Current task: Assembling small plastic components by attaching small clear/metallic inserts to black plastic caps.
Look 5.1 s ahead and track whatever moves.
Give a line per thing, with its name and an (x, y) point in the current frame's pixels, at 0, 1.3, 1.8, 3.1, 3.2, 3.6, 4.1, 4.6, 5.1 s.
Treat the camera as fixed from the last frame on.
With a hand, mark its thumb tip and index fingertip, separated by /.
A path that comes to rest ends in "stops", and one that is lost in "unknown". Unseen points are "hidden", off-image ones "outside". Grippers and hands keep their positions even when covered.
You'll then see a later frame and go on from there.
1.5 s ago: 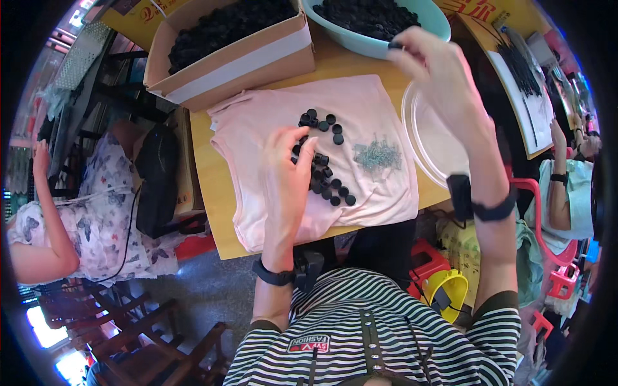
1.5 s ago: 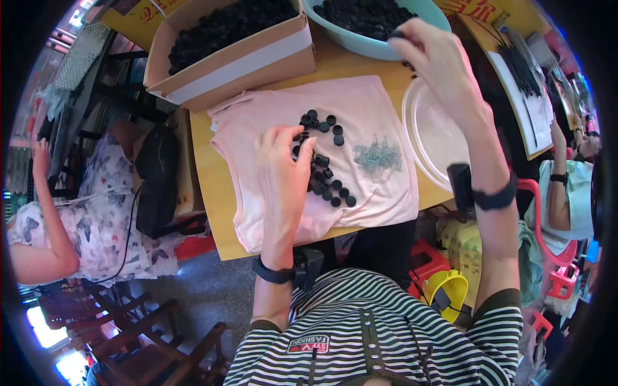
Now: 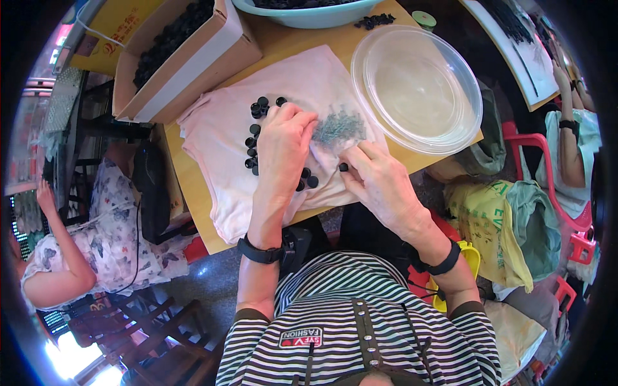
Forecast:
small black plastic plug: (343, 167) (340, 168) (334, 175) (329, 150) (331, 150) (341, 162) (326, 183) (329, 181) (328, 176)
black plastic cap: hidden hidden hidden (279, 140) (293, 152) (319, 173) (313, 179) (323, 180) (323, 179)
left hand: (312, 124)/(313, 116) (321, 180)/(316, 166) (322, 186)/(320, 175) (281, 150)/(269, 127) (292, 165)/(282, 141) (314, 188)/(305, 161) (309, 192)/(302, 166) (321, 194)/(311, 170) (320, 190)/(314, 167)
right hand: (351, 175)/(353, 165) (354, 171)/(338, 160) (345, 176)/(332, 171) (340, 157)/(330, 145) (345, 154)/(333, 143) (354, 166)/(339, 151) (337, 196)/(333, 171) (343, 191)/(338, 170) (343, 184)/(332, 166)

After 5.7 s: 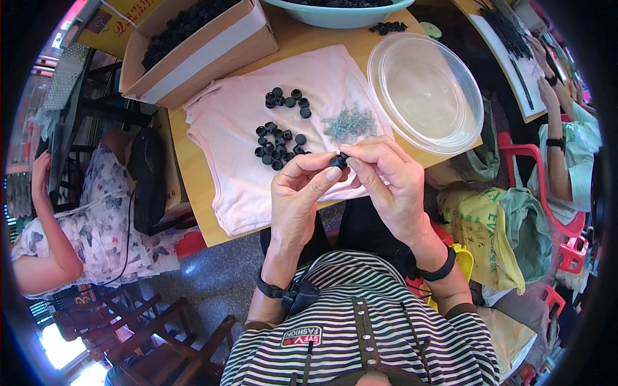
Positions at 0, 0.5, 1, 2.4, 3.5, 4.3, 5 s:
left hand: (333, 174)/(328, 157) (329, 174)/(327, 162) (333, 174)/(330, 164) (264, 127)/(262, 122) (317, 140)/(314, 137) (318, 121)/(317, 117) (341, 174)/(342, 164)
right hand: (353, 166)/(348, 150) (350, 171)/(348, 153) (346, 177)/(348, 156) outside (362, 172)/(365, 162) (363, 172)/(364, 160) (371, 168)/(355, 159)

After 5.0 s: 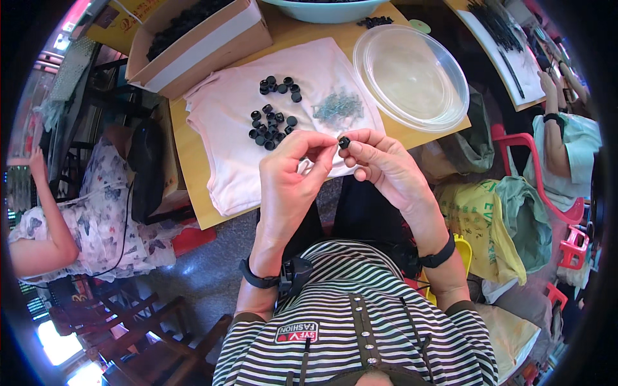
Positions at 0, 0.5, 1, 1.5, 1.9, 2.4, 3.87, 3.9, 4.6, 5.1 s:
small black plastic plug: (344, 142) (339, 174) (335, 185) (349, 152) (348, 141) (347, 132) (327, 161) (329, 160) (335, 156) (340, 156)
small metal spring: (338, 139) (340, 144) (341, 148) (343, 152) (343, 142) (340, 134) hidden hidden hidden hidden
black plastic cap: hidden hidden hidden hidden (297, 120) (323, 143) (319, 162) (320, 162) (328, 159) (335, 159)
left hand: (330, 151)/(331, 141) (330, 189)/(332, 177) (325, 197)/(328, 183) (296, 127)/(287, 119) (297, 127)/(292, 117) (321, 155)/(315, 132) (315, 176)/(309, 153) (316, 175)/(310, 153) (323, 170)/(317, 148) (329, 171)/(326, 149)
right hand: (359, 144)/(344, 138) (350, 180)/(339, 171) (344, 183)/(334, 176) (358, 156)/(349, 147) (357, 148)/(349, 137) (361, 134)/(347, 124) (339, 171)/(335, 152) (340, 171)/(335, 151) (348, 164)/(345, 144) (353, 161)/(345, 148)

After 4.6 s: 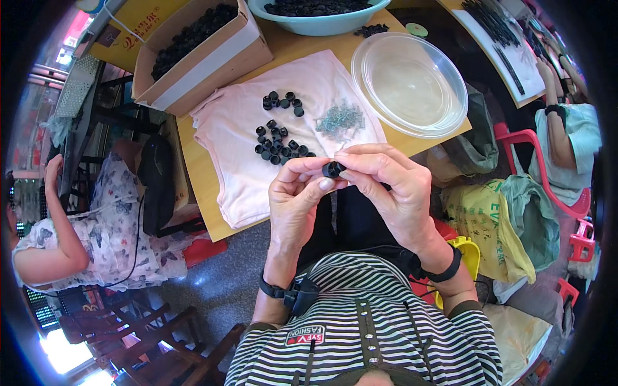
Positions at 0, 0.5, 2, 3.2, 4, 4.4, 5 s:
small black plastic plug: (336, 168) (342, 167) (323, 136) hidden hidden hidden hidden
black plastic cap: (330, 171) (337, 170) (322, 138) hidden hidden hidden hidden
small black plastic plug: hidden hidden hidden (286, 120) (353, 153) (348, 160) (347, 158)
left hand: (326, 182)/(319, 161) (332, 182)/(328, 161) (318, 154)/(316, 141) (276, 141)/(270, 129) (307, 135)/(305, 126) (319, 123)/(318, 117) (314, 132)/(312, 125)
right hand: (349, 175)/(345, 156) (354, 172)/(346, 159) (334, 145)/(332, 133) (295, 129)/(292, 114) (357, 158)/(359, 148) (359, 168)/(355, 158) (352, 166)/(353, 156)

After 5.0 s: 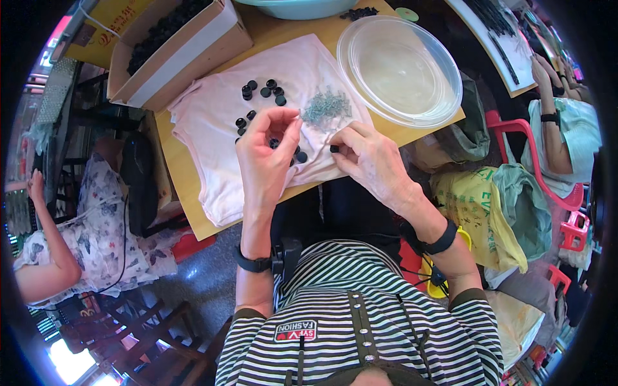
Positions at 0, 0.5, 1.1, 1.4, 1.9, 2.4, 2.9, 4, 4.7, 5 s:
small black plastic plug: (334, 149) (318, 157) (317, 161) (325, 151) (329, 144) (333, 133) (344, 139) (319, 156) (315, 151) (314, 151)
small metal spring: (300, 115) (309, 155) (312, 161) (320, 153) (324, 146) (327, 135) (338, 145) hidden (309, 153) hidden
black plastic cap: hidden hidden hidden hidden (272, 131) (307, 140) (307, 153) (308, 159) (300, 157) (307, 155)
left hand: (298, 122)/(295, 115) (301, 158)/(296, 148) (308, 169)/(304, 158) (305, 162)/(301, 149) (282, 134)/(273, 125) (305, 152)/(297, 128) (305, 164)/(297, 143) (307, 175)/(294, 154) (298, 171)/(287, 151) (306, 170)/(296, 150)
right hand: (340, 156)/(340, 146) (322, 167)/(316, 145) (326, 166)/(317, 154) (335, 158)/(325, 144) (336, 155)/(330, 138) (348, 138)/(332, 125) (361, 142)/(343, 129) (327, 167)/(332, 150) (323, 162)/(323, 144) (325, 162)/(324, 142)

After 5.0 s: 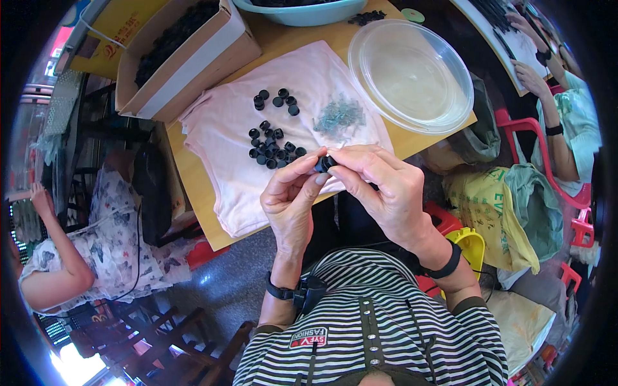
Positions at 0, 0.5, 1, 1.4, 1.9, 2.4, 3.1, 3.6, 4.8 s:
small black plastic plug: (329, 162) (327, 164) (330, 167) (331, 169) (337, 163) (338, 161) (323, 154) outside hidden
black plastic cap: (322, 165) (321, 166) (325, 169) (327, 170) (334, 167) (335, 165) (321, 157) outside hidden
left hand: (321, 180)/(311, 161) (316, 178)/(297, 152) (321, 181)/(305, 158) (324, 181)/(307, 158) (330, 180)/(314, 161) (332, 176)/(318, 159) (319, 168)/(305, 152) (265, 160)/(252, 145) (278, 156)/(271, 141)
right hand: (340, 172)/(339, 153) (342, 176)/(335, 153) (347, 177)/(337, 155) (348, 175)/(339, 157) (346, 179)/(343, 156) (345, 172)/(342, 154) (334, 165)/(329, 151) outside (353, 156)/(338, 141)

